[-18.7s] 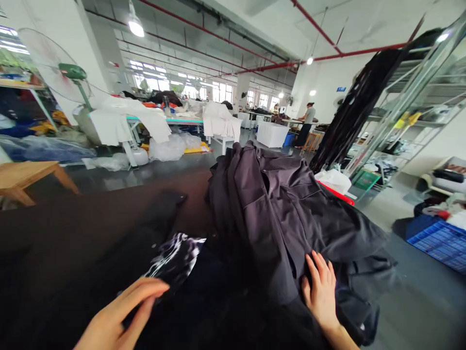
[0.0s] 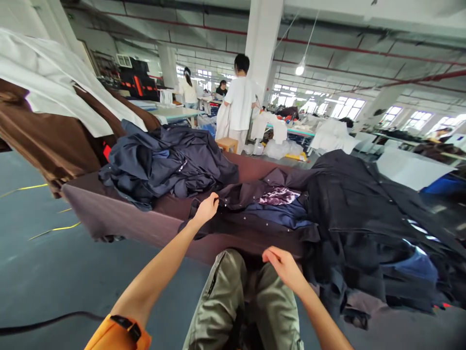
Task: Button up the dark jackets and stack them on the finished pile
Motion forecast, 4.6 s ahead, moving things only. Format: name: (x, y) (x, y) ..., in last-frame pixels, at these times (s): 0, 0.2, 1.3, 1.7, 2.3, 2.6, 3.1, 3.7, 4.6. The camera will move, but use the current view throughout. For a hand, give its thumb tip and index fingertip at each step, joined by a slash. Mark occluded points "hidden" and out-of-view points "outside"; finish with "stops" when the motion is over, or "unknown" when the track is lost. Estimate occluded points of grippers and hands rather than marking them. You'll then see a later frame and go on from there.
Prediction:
left hand: (215, 201)/(220, 197) (213, 206)/(222, 204) (238, 225)/(239, 230) (245, 233)/(239, 236) (238, 225)/(233, 231) (226, 222)/(228, 222) (236, 227)/(237, 223) (247, 224)/(246, 228) (253, 245)/(247, 243)
right hand: (266, 249)/(264, 260) (235, 220)/(232, 223) (237, 229)/(242, 235) (238, 239)/(244, 241) (243, 235)/(245, 231) (248, 236)/(249, 235) (240, 242)/(239, 240) (250, 242)/(252, 243) (247, 244)/(254, 246)

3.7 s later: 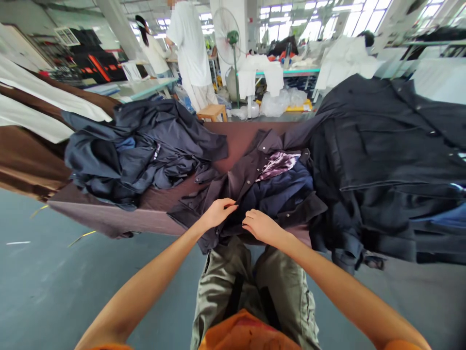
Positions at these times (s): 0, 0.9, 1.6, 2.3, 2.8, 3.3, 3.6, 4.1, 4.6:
dark jacket with navy and leopard-print lining: (255, 190) (247, 193) (246, 192) (247, 191) (246, 199) (246, 198) (244, 205) (244, 213) (240, 214)
left hand: (237, 207)/(237, 210) (241, 233)/(234, 232) (242, 233)/(234, 234) (230, 223)/(227, 229) (224, 224)/(224, 223) (240, 215)/(242, 214) (251, 223)/(244, 232) (258, 261)/(258, 270) (257, 261)/(257, 268)
right hand: (243, 226)/(245, 226) (239, 229)/(248, 229) (243, 234)/(244, 235) (231, 226)/(233, 224) (247, 230)/(242, 229) (264, 241)/(259, 238) (268, 245)/(266, 244) (263, 263)/(272, 260) (260, 262)/(273, 256)

